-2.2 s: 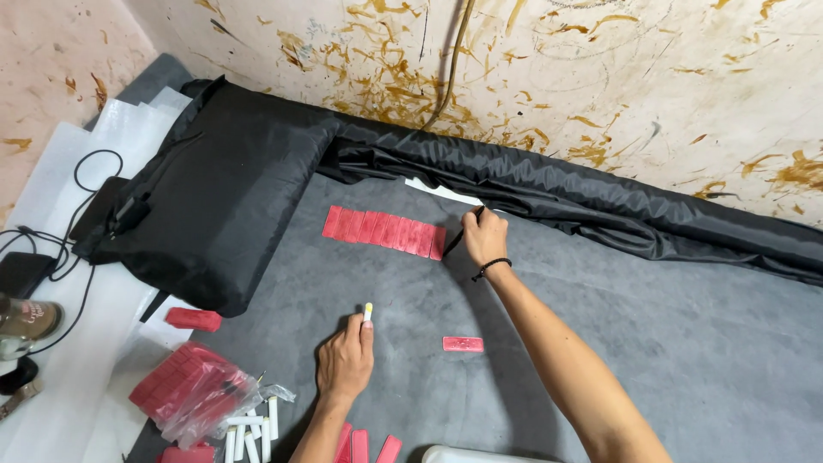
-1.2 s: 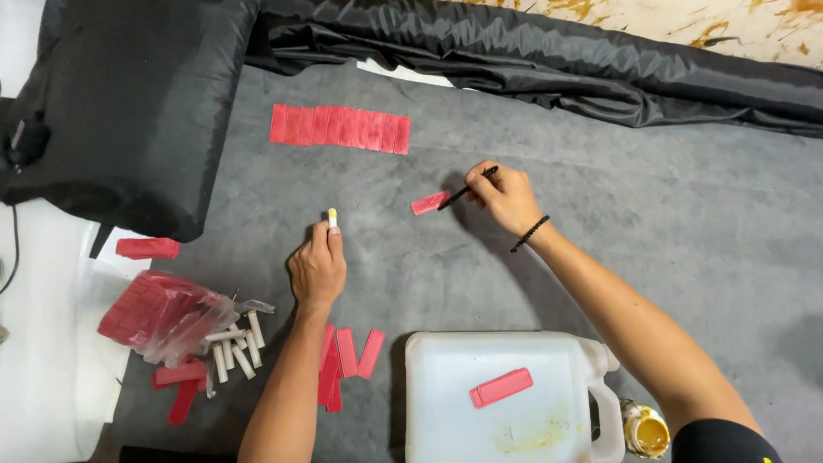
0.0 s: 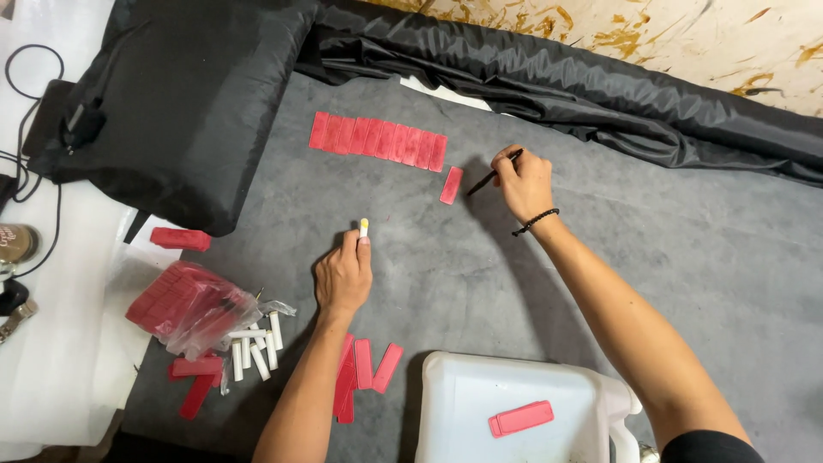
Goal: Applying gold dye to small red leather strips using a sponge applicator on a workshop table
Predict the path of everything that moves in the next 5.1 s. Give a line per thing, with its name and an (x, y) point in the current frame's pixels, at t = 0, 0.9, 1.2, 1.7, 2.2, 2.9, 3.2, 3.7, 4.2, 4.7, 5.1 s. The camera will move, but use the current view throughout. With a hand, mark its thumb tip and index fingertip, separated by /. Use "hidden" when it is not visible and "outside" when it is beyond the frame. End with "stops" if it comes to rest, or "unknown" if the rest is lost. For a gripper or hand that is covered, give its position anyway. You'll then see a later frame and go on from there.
black pen-like tool: (492, 174) (481, 158) (492, 144) (470, 129) (477, 130) outside (379, 437) (380, 410) stops
white sponge-tipped applicator: (364, 229) (364, 227) (365, 227) (365, 228) (365, 228) (323, 234) (301, 346) outside outside outside outside
red leather strip: (451, 185) (458, 155) (458, 155) (454, 154) stops
red leather strip: (523, 418) (523, 418) (523, 418) (523, 418) (523, 418) (523, 418) (523, 418) (523, 418) (523, 418) (519, 412) (549, 461)
left hand: (364, 239)/(362, 241) (365, 240)/(362, 237) (365, 240)/(361, 239) (366, 241)/(361, 241) (365, 240)/(361, 242) (324, 242)/(336, 245) (301, 358)/(318, 363) outside outside (514, 439)/(516, 424) outside
right hand: (501, 159)/(493, 166) (491, 145)/(482, 156) (506, 131)/(497, 139) (476, 111)/(474, 124) (482, 110)/(481, 121) outside outside/(360, 451) outside outside outside outside

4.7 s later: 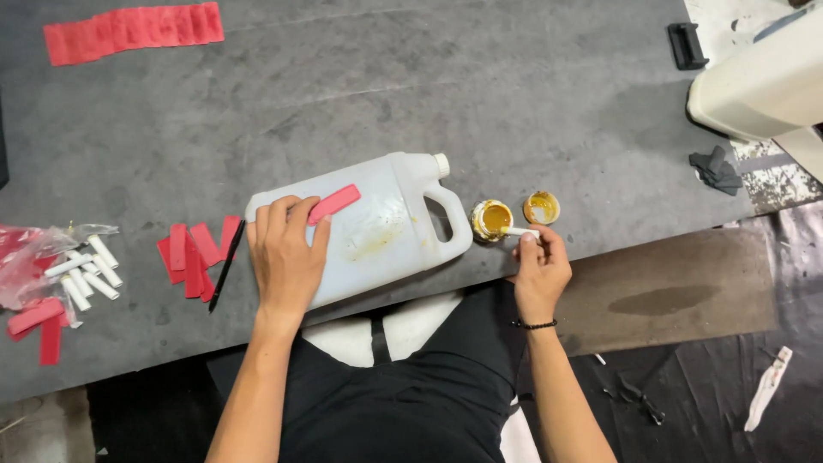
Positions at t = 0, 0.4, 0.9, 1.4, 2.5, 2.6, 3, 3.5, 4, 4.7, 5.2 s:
white sponge-tipped applicator: (518, 231) (507, 215) (531, 230) (637, 224) (359, 246) (379, 231) (361, 229) (369, 224) (355, 237) (342, 236) (351, 242)
red leather strip: (334, 203) (366, 225) (371, 232) stops
left hand: (325, 218)/(316, 203) (360, 240)/(349, 223) (360, 247)/(354, 230) (352, 250)/(349, 232) (328, 245)/(331, 236) (324, 245)/(329, 235) (319, 242)/(325, 234) (317, 242)/(323, 234) (316, 240)/(322, 232) stops
right hand: (529, 236)/(534, 227) (508, 215)/(512, 209) (544, 228)/(545, 225) (655, 237)/(656, 222) (372, 253)/(368, 247) (388, 237)/(386, 233) (373, 237)/(370, 231) (381, 229)/(377, 225) (367, 239)/(364, 235) (356, 235)/(348, 233) (366, 244)/(358, 240)

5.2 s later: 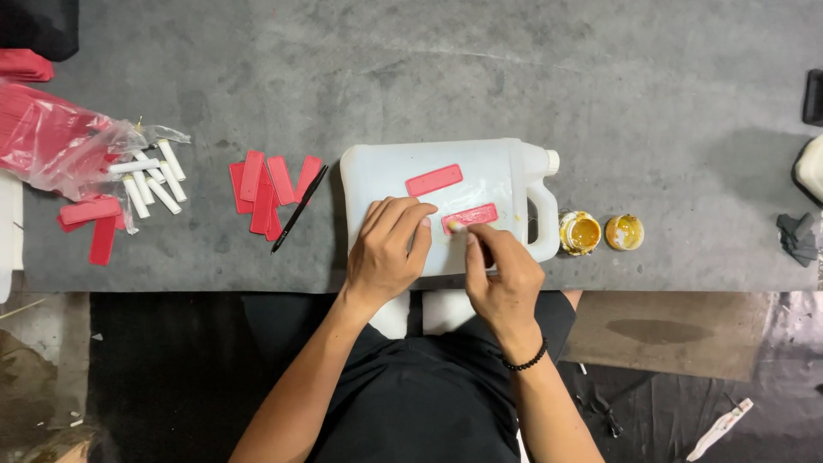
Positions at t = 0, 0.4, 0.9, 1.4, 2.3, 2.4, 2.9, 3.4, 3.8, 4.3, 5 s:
white sponge-tipped applicator: (459, 228) (478, 228) (616, 249) (606, 233) (628, 264) (692, 266) (503, 218) (488, 217) (501, 212) (509, 219) (488, 228)
right hand: (474, 235)/(468, 228) (492, 233)/(488, 228) (620, 257)/(630, 251) (609, 233)/(611, 230) (637, 267)/(643, 259) (706, 272)/(706, 265) (508, 220)/(508, 213) (496, 219)/(496, 212) (514, 211)/(513, 206) (518, 218)/(517, 215) (494, 233)/(495, 228)

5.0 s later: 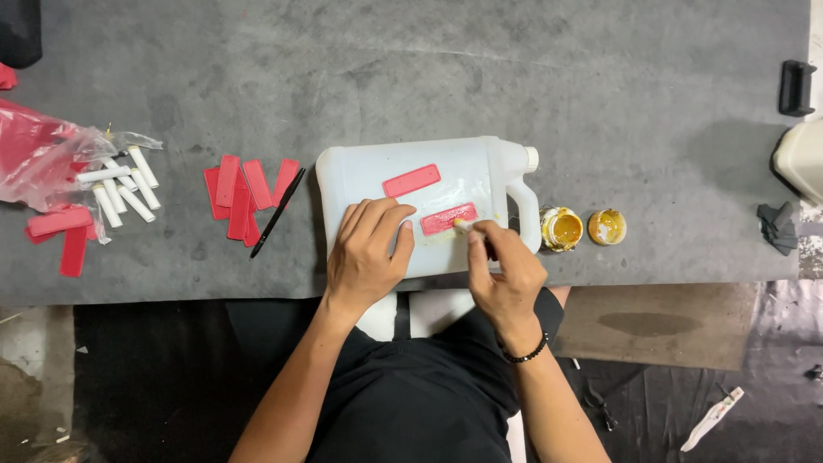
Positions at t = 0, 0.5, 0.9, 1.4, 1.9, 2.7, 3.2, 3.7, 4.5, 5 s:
white sponge-tipped applicator: (465, 226) (475, 225) (454, 234) (483, 207) (452, 217) (451, 216) (464, 209) (454, 223) (446, 221) (434, 228)
right hand: (472, 231)/(472, 226) (489, 233)/(485, 228) (462, 237)/(461, 234) (493, 209)/(492, 203) (461, 217)/(459, 211) (463, 218)/(461, 213) (476, 211)/(475, 206) (464, 225)/(463, 220) (457, 225)/(455, 219) (446, 231)/(444, 224)

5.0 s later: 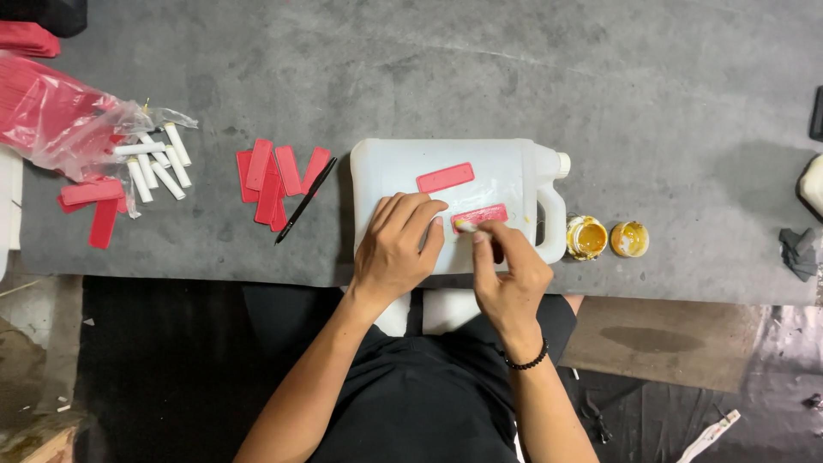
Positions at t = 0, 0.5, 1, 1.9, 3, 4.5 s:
white sponge-tipped applicator: (468, 226) (466, 221) (459, 224) (520, 228) (540, 240) (544, 210)
red leather strip: (480, 219) (480, 219) (480, 219) (480, 219) (487, 226) (384, 58)
left hand: (436, 214)/(445, 207) (435, 215)/(446, 208) (434, 214)/(445, 207) (437, 216)/(447, 211) (462, 234)/(462, 232) (335, 75)/(341, 89)
right hand: (480, 231)/(479, 224) (478, 224)/(473, 217) (472, 225)/(467, 221) (531, 231)/(531, 227) (551, 246)/(553, 238) (557, 216)/(554, 210)

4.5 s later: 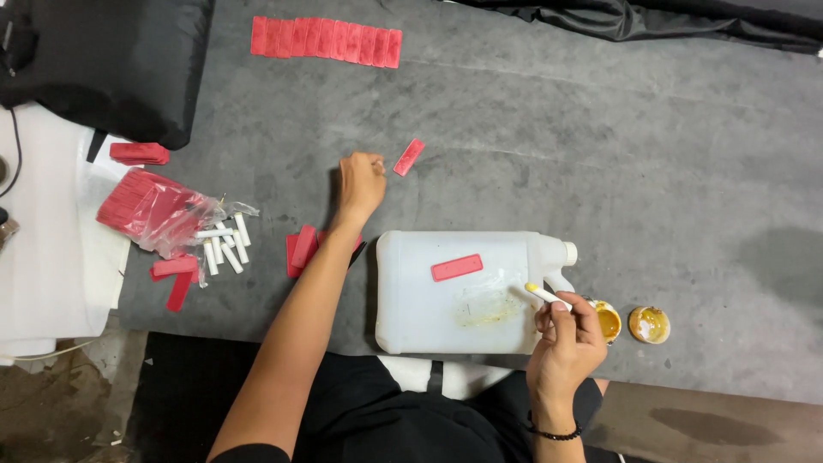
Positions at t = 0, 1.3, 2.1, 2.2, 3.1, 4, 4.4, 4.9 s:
white sponge-tipped applicator: (548, 297) (625, 332) (626, 352) (629, 355) (492, 318) (485, 308) (473, 315) (479, 322)
left hand: (370, 169)/(374, 181) (451, 291)/(453, 275) (448, 290)/(455, 281) (447, 290)/(454, 281) (440, 289)/(446, 281) stops
right hand: (559, 304)/(557, 298) (630, 332)/(634, 328) (630, 352)/(631, 349) (641, 359)/(641, 354) (499, 321)/(499, 316) (500, 312)/(496, 309) (487, 316)/(483, 313) (491, 326)/(487, 322)

